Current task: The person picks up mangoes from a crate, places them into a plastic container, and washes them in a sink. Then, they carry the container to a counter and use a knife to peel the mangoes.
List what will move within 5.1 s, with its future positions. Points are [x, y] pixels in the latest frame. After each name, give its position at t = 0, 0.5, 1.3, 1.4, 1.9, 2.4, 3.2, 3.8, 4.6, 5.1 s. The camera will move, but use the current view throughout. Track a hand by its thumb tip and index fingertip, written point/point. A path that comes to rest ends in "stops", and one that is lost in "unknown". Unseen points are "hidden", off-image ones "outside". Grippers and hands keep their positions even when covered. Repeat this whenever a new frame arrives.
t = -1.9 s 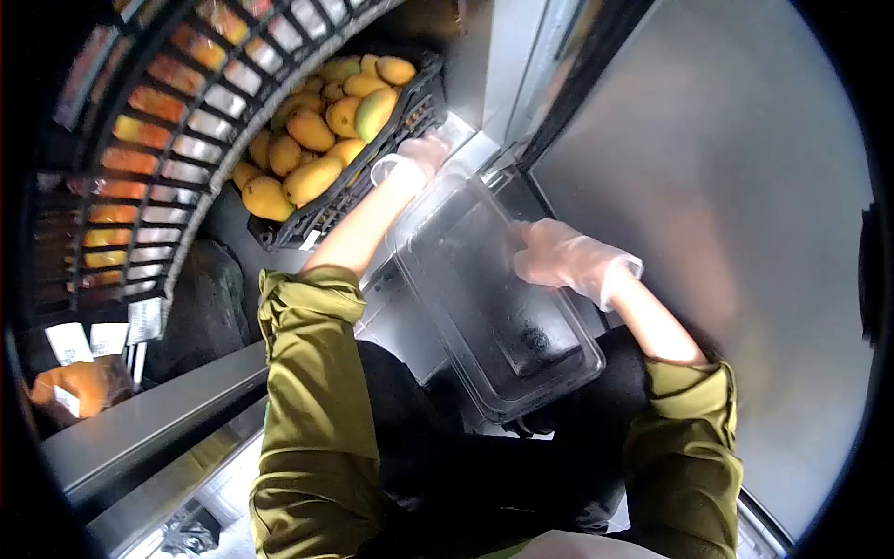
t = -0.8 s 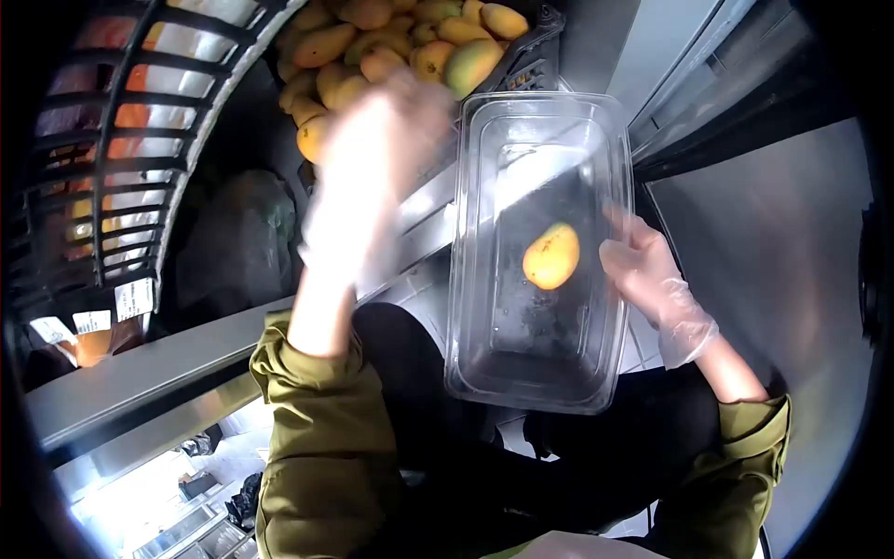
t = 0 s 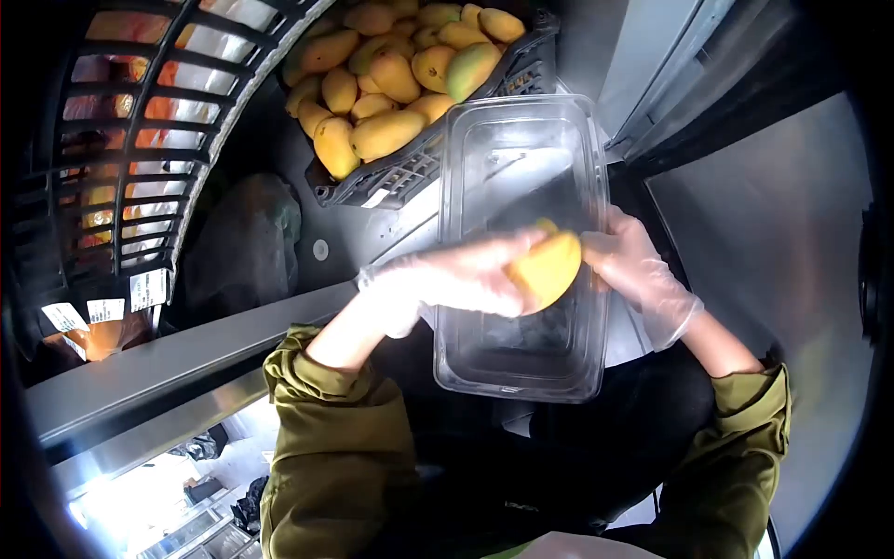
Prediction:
orange-yellow curved mango: [545, 270] [524, 291] stops
oblong golden mango: hidden hidden hidden hidden [425, 8] [513, 284] [490, 256] stops
pale yellow oval mango: hidden hidden [470, 31] [470, 31] [470, 31] [470, 31] [468, 37] [528, 185] [511, 159] [511, 159]
small yellow mango: [501, 25] [501, 25] [501, 25] [501, 25] [501, 25] [501, 25] [501, 25] [501, 25] [508, 28] [507, 188]
left hand: [533, 265]/[555, 258] [473, 72]/[469, 68] [466, 42]/[463, 15] [463, 36]/[455, 12] outside [531, 274]/[527, 270] [491, 25]/[481, 21] [500, 175]/[507, 163] [512, 1]/outside [502, 178]/[514, 162]
right hand: [583, 241]/[573, 209] [587, 239]/[573, 215] [584, 236]/[575, 196] [582, 237]/[573, 195] [583, 233]/[572, 195] [583, 234]/[568, 206] [581, 233]/[567, 199] [579, 234]/[564, 198] [582, 228]/[568, 193] [579, 231]/[570, 191]

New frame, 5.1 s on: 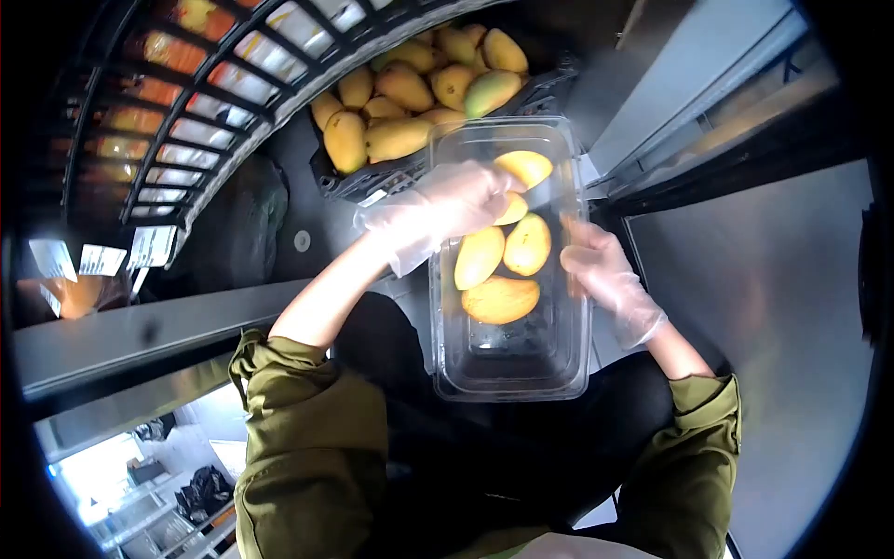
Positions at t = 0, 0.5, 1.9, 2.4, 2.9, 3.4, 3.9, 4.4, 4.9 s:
large clear plastic container: [510, 260] [510, 258] [509, 282] [507, 281] [514, 276] [511, 271] [514, 268] [517, 274] [521, 274]
small yellow mango: [508, 208] [498, 226] stops
long yellow mango: [398, 138] [398, 138] [497, 241] [413, 114] [416, 118] stops
slender yellow mango: hidden hidden hidden hidden [426, 44] [452, 33] [471, 41] [471, 41] hidden
left hand: [505, 199]/[516, 186] [361, 134]/[324, 122] [491, 255]/[477, 224] [428, 106]/[441, 61] [426, 38]/[421, 38] [454, 54]/[434, 20] [426, 118]/[420, 92] [449, 78]/[464, 57] [434, 34]/[434, 33]
right hand: [566, 256]/[561, 219] [568, 252]/[558, 212] [562, 271]/[545, 251] [560, 270]/[548, 259] [565, 265]/[554, 253] [560, 262]/[549, 249] [564, 258]/[550, 224] [562, 264]/[550, 228] [568, 260]/[553, 235]

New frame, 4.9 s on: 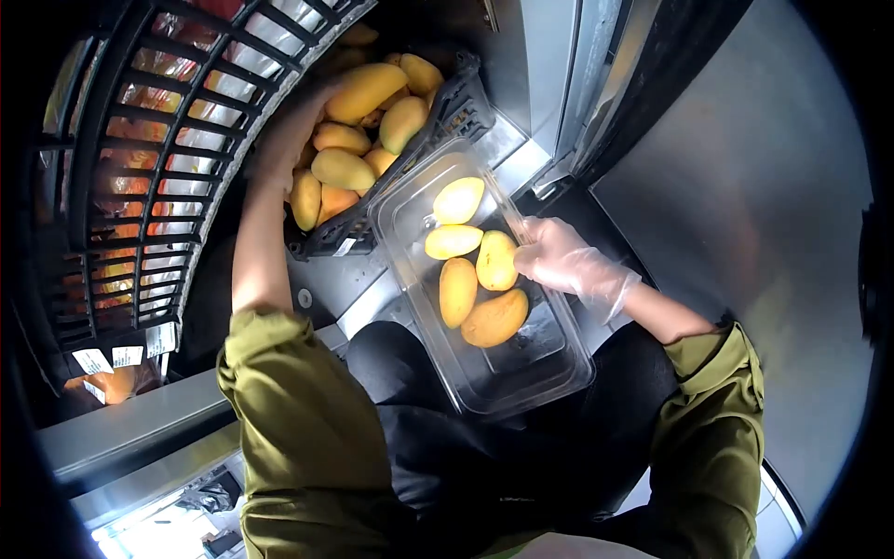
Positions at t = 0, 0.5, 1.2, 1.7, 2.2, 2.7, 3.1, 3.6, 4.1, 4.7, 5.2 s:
large clear plastic container: [482, 279] [483, 285] [481, 281] [483, 295] hidden hidden hidden outside outside outside [176, 548]
long yellow mango: [342, 169] [342, 169] [346, 171] [353, 187] hidden [166, 494] stops
large yellow mango: [366, 91] [358, 134] [390, 128] [390, 128] hidden hidden hidden hidden hidden hidden hidden
left hand: [331, 92]/[338, 87] [333, 136]/[336, 126] [340, 192]/[343, 147] [356, 214]/[337, 181] unknown
right hand: [522, 253]/[505, 233] [518, 257]/[504, 238] [522, 255]/[502, 229] [526, 278]/[521, 265] unknown

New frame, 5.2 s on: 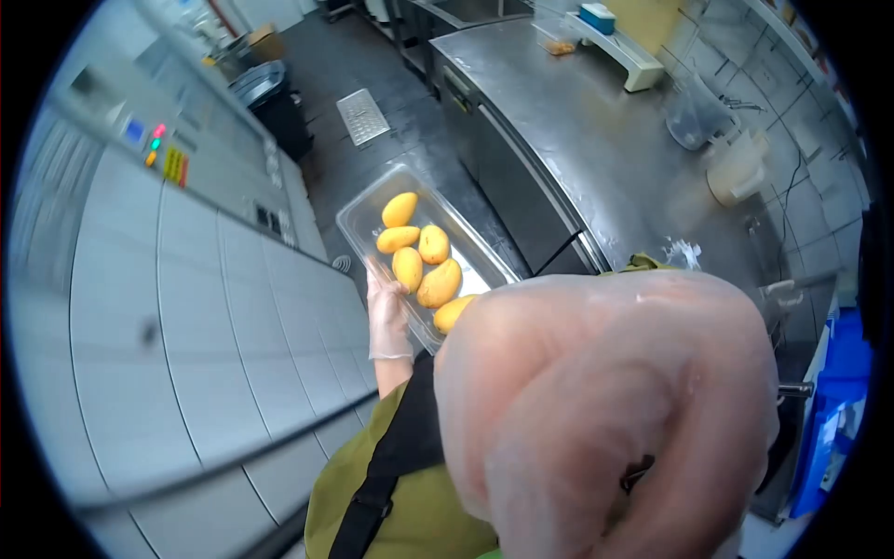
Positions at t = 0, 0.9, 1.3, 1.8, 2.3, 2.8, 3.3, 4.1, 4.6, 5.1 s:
large clear plastic container: [423, 259] [493, 24] [501, 27] stops
stack of clear plastic lids: hidden outside outside outside outside [525, 22] [523, 52] [522, 55] [521, 62] [526, 71]
left hand: [401, 290]/[379, 250] [481, 17]/[493, 16] outside outside outside [513, 11]/[519, 22] outside outside outside outside
right hand: [630, 527]/outside [542, 2]/[551, 3] outside outside outside [513, 12]/[519, 26] [510, 42]/[516, 58] [505, 44]/[512, 61] [506, 52]/[512, 69] [506, 62]/[512, 75]

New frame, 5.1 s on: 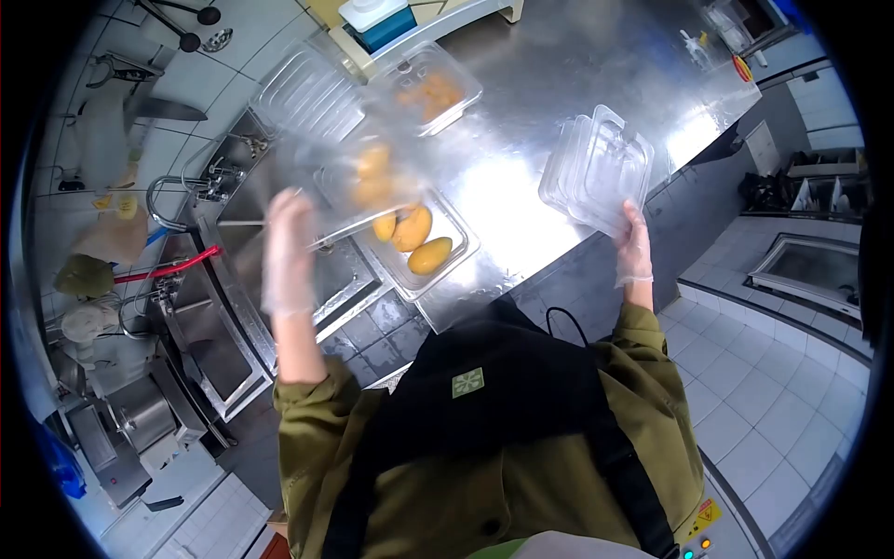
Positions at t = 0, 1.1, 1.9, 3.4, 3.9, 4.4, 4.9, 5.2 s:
large clear plastic container: [398, 217] [398, 217] [398, 217] [398, 217] [398, 217] [398, 217] [394, 201] [394, 192]
stack of clear plastic lids: [598, 170] [257, 59] [260, 64] [263, 71] [278, 78] stops
small clear plastic container: [356, 175] hidden [516, 179] [516, 179] [516, 179] [542, 161] [530, 159] [525, 158]
left hand: [299, 200]/[294, 192] [334, 227]/[332, 220] [349, 261]/[354, 250] [270, 129]/[254, 124] [270, 135]/[244, 115] [350, 270]/[346, 260] [388, 262]/[359, 237] [333, 285]/[325, 262]
right hand: [628, 204]/[621, 197] [282, 45]/[288, 43] [250, 83]/[269, 76] [281, 31]/[283, 29] [313, 57]/[299, 39] [564, 173]/[580, 165] [556, 186]/[551, 184] [565, 208]/[577, 200]

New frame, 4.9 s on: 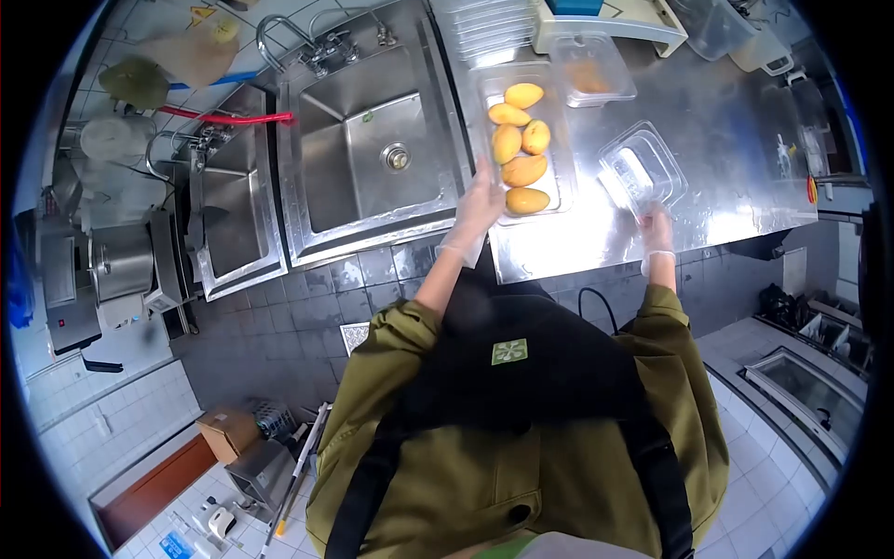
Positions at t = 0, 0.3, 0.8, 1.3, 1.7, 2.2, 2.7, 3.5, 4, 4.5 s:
orange-yellow curved mango: [524, 169] [524, 169] [524, 169] [524, 169] [524, 169] [524, 169] [524, 169] [525, 155] [348, 293] [184, 359]
black-handled knife: outside outside outside outside [269, 84] [361, 112] [754, 260] [690, 201] [484, 288] [183, 302]
left hand: [499, 191]/[480, 157] [438, 187]/[436, 163] [184, 21]/[188, 12] outside [255, 150]/[244, 140] [368, 216]/[359, 206] [566, 214]/[573, 203] [534, 131]/[536, 129] [330, 283]/[369, 252] [190, 365]/[183, 341]
right hand: [650, 202]/[645, 199] [662, 219]/[669, 219] [415, 135]/[418, 134] [430, 149]/[432, 150] [250, 144]/[268, 142] [357, 214]/[361, 201] [709, 274]/[710, 258] [661, 258]/[664, 255] [424, 351]/[424, 338] [175, 349]/[183, 335]

